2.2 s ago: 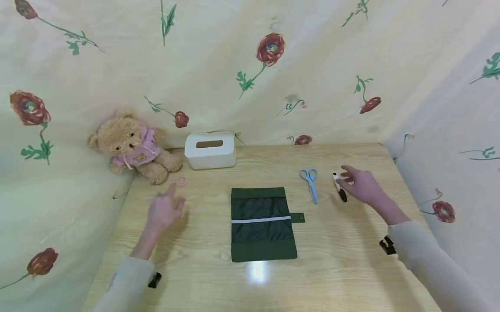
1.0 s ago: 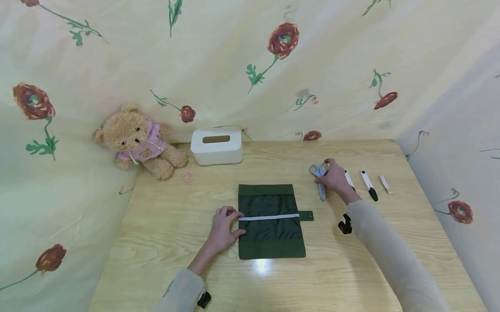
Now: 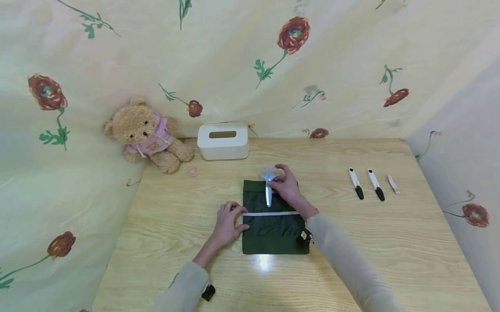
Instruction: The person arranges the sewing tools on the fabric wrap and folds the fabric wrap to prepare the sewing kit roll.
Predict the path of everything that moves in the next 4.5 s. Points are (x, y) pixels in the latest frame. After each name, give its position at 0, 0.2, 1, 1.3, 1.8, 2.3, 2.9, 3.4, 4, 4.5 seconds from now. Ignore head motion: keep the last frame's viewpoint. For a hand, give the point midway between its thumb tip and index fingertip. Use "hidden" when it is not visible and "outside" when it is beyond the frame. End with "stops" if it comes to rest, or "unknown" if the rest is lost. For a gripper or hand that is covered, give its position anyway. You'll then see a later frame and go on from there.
light blue scissors: (269, 185) (258, 187) (251, 199) (251, 205) (252, 208) (252, 210) stops
left hand: (257, 220) (257, 219) (256, 219) (256, 219) (258, 233) (258, 235) (258, 234) (256, 227) (259, 212) (258, 212)
right hand: (280, 174) (269, 176) (258, 189) (258, 193) (259, 197) (259, 199) (260, 200) (284, 180) (365, 172) (363, 173)

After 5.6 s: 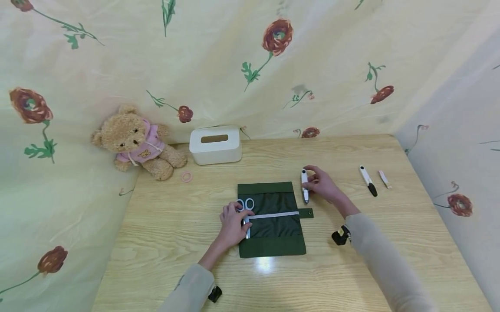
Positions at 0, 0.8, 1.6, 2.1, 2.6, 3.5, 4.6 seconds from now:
white thread snips with black cap: (305, 185) (262, 191) (258, 201) (259, 214) (259, 221) stops
right hand: (312, 176) (270, 182) (265, 194) (266, 203) (266, 208) (354, 167) unknown

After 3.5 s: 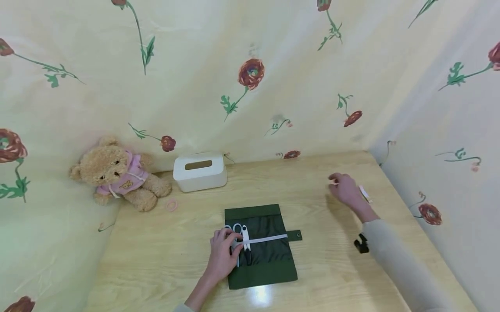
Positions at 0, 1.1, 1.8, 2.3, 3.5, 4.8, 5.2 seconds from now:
white thread snips with black cap: hidden hidden (313, 198) (280, 205) (254, 221) (257, 238) (257, 241)
left hand: (251, 242) (253, 240) (259, 239) stops

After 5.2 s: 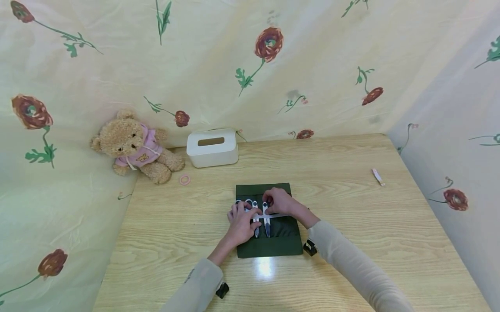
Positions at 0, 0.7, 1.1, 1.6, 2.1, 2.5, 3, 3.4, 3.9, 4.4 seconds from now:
small pink and white sewing tool: (378, 177) (378, 177) (378, 177) (378, 175) (376, 177) (373, 178) (362, 179) (348, 180) (314, 189) (292, 193)
right hand: (272, 208) (314, 180) (390, 166) (389, 172) (383, 175) (379, 177) (368, 174) (354, 175) (321, 182) (298, 187)

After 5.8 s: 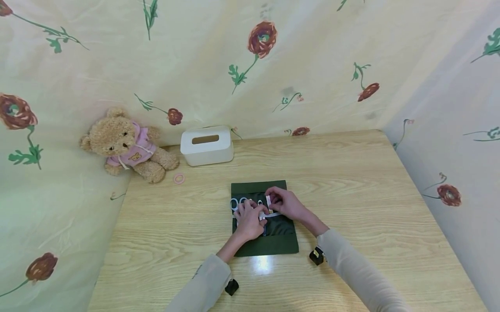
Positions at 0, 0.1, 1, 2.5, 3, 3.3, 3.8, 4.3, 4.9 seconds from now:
small pink and white sewing tool: (270, 205) (270, 205) (270, 207) (273, 212) (273, 215) (274, 215) (274, 216) (274, 218) (267, 211)
left hand: (274, 218) (274, 218) (274, 218) (274, 218) (274, 218) (274, 218) (275, 218) (275, 218) (276, 200)
right hand: (276, 201) (276, 202) (276, 203) (278, 206) (278, 208) (278, 210) (281, 213) (282, 214) (273, 243)

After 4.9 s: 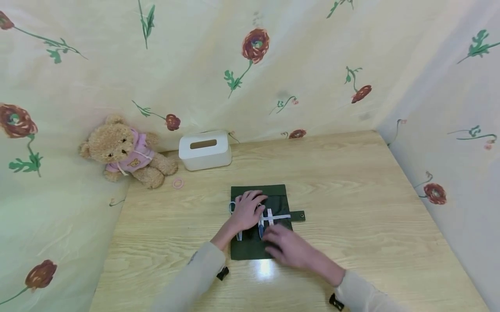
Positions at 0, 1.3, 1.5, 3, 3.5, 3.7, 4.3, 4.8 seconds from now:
dark green fabric wrap: (262, 222) (265, 221) (265, 221) (264, 213) stops
left hand: (273, 202) (247, 233) (248, 240) (241, 233) (248, 221) (252, 225) (256, 228) (248, 223)
right hand: (271, 244) (305, 238) (305, 235) (307, 212) (301, 206) (299, 207) (300, 217) (300, 218)

